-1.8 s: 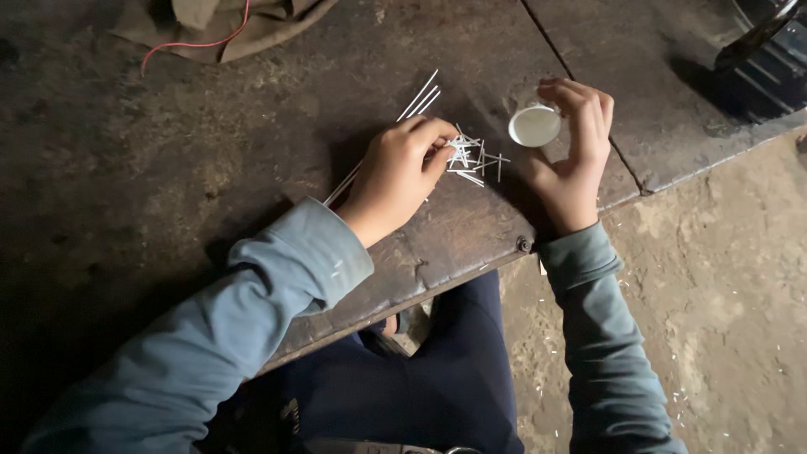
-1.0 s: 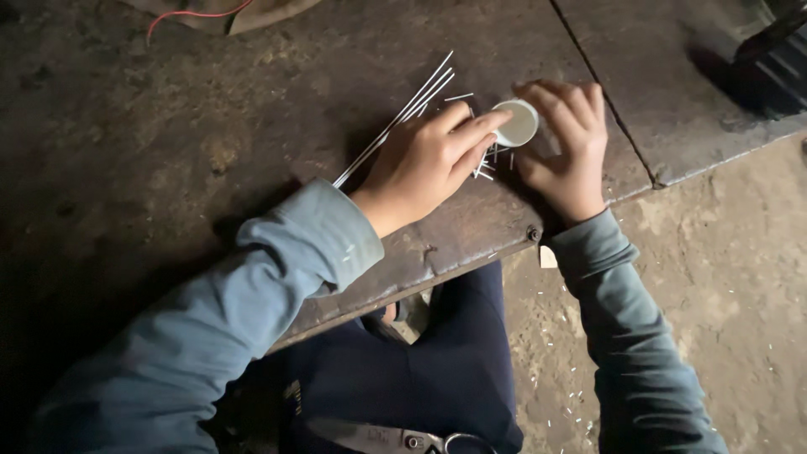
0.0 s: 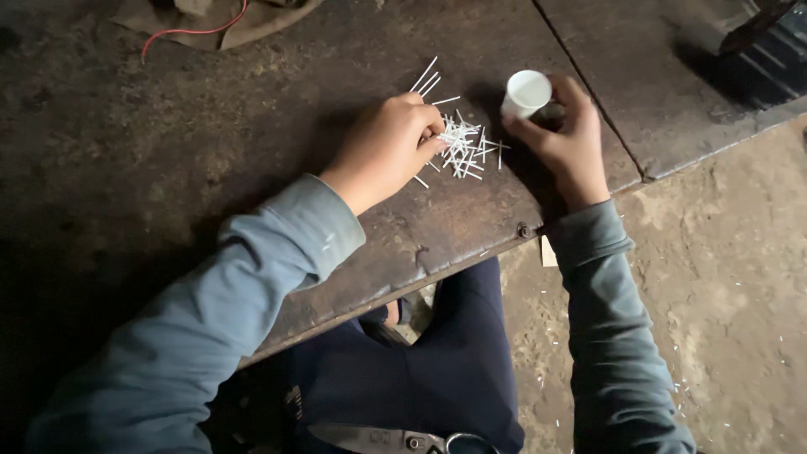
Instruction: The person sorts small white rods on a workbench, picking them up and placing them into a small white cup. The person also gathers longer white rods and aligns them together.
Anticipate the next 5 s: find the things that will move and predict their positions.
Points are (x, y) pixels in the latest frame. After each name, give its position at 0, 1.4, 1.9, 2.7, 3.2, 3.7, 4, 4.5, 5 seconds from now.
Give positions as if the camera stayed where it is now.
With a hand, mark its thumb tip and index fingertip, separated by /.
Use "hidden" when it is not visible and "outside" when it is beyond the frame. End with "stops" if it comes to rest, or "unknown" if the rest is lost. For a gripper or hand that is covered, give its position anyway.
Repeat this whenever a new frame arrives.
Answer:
bunch of short white rods: hidden (427, 113) (419, 113) (473, 124) (470, 124) (476, 123) (477, 119) (573, 71) (525, 101)
left hand: (443, 141)/(435, 134) (425, 111)/(428, 112) (414, 109)/(419, 105) (454, 119)/(468, 113) (454, 119)/(467, 114) (463, 117)/(471, 107) (471, 115)/(485, 79) (382, 171)/(395, 163) (378, 154)/(379, 155)
right hand: (508, 120)/(535, 83) (513, 129)/(544, 67) (543, 134)/(557, 70) (485, 139)/(484, 116) (486, 146)/(482, 122) (486, 139)/(487, 118) (481, 132)/(487, 125) (583, 81)/(587, 74) (534, 113)/(536, 103)

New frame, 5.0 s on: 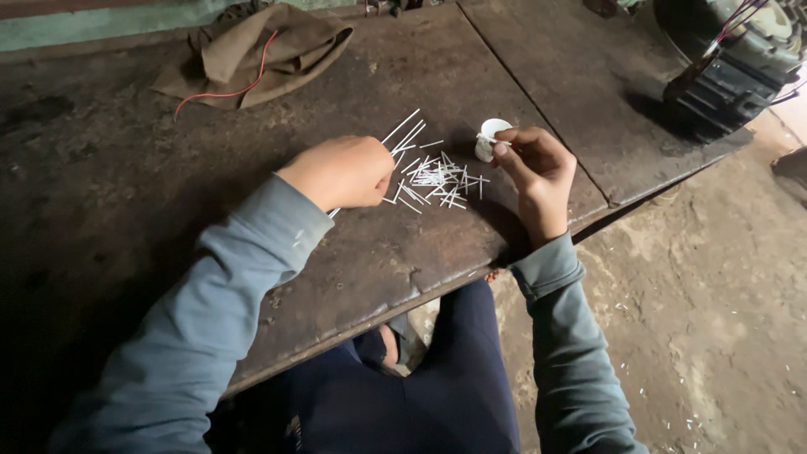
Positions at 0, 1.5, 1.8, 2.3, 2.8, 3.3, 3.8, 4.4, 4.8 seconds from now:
bunch of short white rods: (490, 139) (509, 128) (509, 131) (505, 128) (502, 132) hidden hidden hidden hidden
left hand: (371, 188)/(372, 188) (422, 138)/(427, 130) (440, 151)/(447, 152) (468, 144)/(465, 145) (482, 131)/(473, 126) (485, 109)/(487, 93) (426, 130)/(436, 127) (430, 180)/(434, 165) (426, 168)/(428, 163)
right hand: (499, 148)/(500, 141) (521, 134)/(521, 128) (518, 133)/(518, 130) (511, 135)/(511, 135) (509, 137)/(508, 133) (522, 135)/(522, 130) (515, 134)/(505, 120) (553, 127)/(548, 134) (548, 133)/(543, 142)

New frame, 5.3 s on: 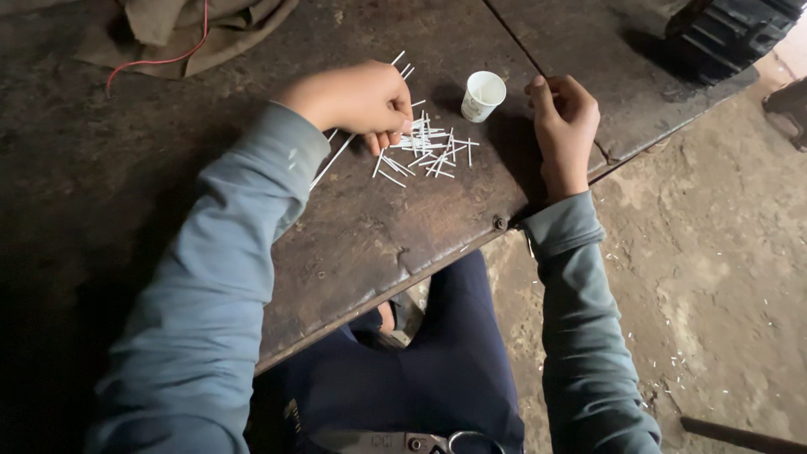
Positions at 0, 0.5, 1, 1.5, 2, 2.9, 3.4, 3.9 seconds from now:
bunch of short white rods: hidden hidden hidden (423, 126) (431, 111) (468, 76) (490, 74) (485, 68)
left hand: (406, 128)/(402, 132) (405, 121)/(401, 126) (413, 121)/(416, 118) (409, 133)/(412, 129) (423, 118)/(414, 114) (461, 83)/(468, 84) (477, 84)/(489, 78) (480, 61)/(477, 63)

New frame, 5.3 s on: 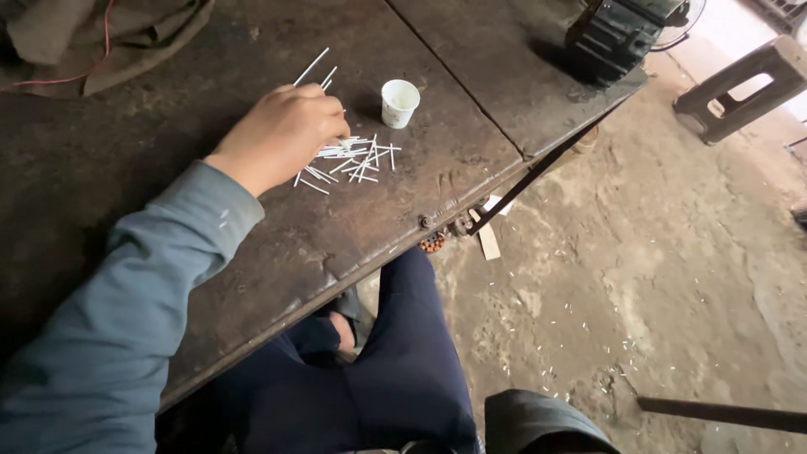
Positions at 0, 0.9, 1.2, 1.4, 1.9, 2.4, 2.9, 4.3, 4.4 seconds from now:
bunch of short white rods: (340, 143) (343, 112) (326, 108) (322, 109) (329, 111) (332, 117) (335, 115) hidden hidden
left hand: (330, 137)/(337, 136) (333, 112)/(338, 106) (320, 115)/(322, 111) (323, 113)/(320, 108) (323, 112)/(320, 108) (320, 113)/(309, 111) (319, 116)/(314, 118) (380, 84)/(382, 72) (327, 109)/(329, 98)
right hand: (444, 388)/(436, 382) (360, 443)/(353, 433) (272, 415)/(274, 427) (278, 407)/(281, 418) (273, 412)/(277, 417) (276, 408)/(280, 415) (281, 403)/(283, 411) (289, 400)/(286, 409) (288, 402)/(286, 409)

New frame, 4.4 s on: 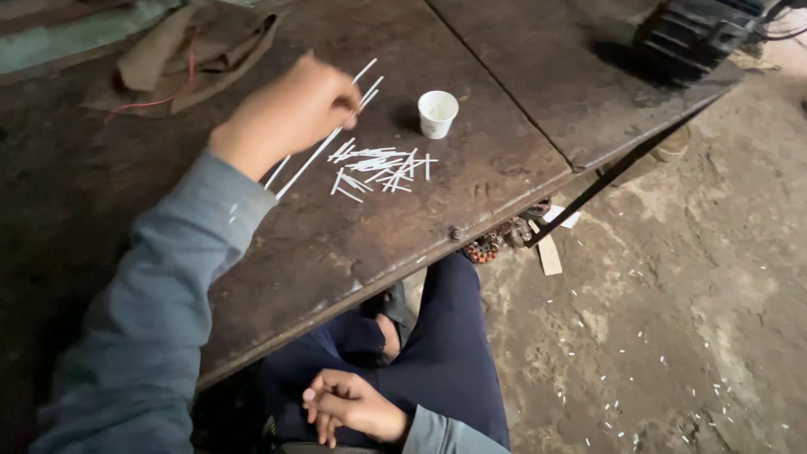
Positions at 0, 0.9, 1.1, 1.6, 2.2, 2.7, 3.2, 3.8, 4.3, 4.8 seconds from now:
left hand: (353, 118)/(357, 108) (328, 141)/(319, 142) (325, 144)/(321, 144) (321, 142)/(318, 146) (330, 145)/(321, 146) (322, 141)/(312, 140) (320, 151)/(308, 150) (333, 145)/(326, 145) (324, 137)/(325, 138) (327, 145)/(322, 141)

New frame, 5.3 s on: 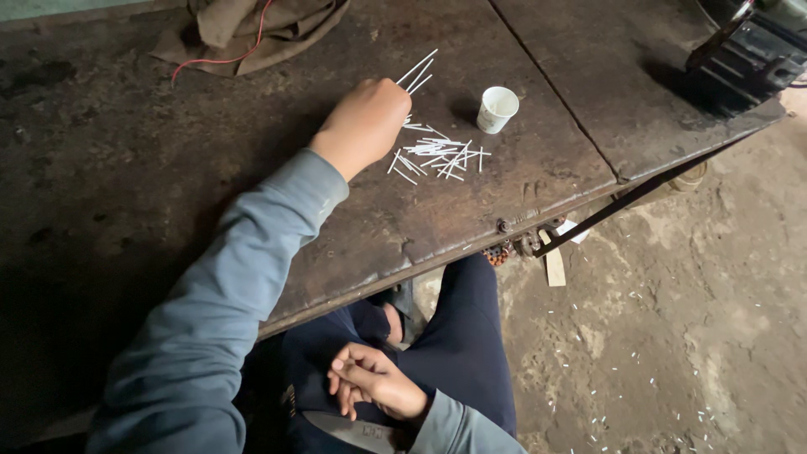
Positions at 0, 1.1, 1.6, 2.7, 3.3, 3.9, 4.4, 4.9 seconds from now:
bunch of short white rods: (411, 122) (478, 82) hidden hidden hidden hidden hidden hidden
left hand: (387, 112)/(389, 119) (462, 99)/(453, 82) (497, 103)/(507, 80) (418, 145)/(410, 140) (407, 143)/(397, 138) (405, 124)/(406, 120) (421, 129)/(406, 125) (413, 116)/(407, 114)

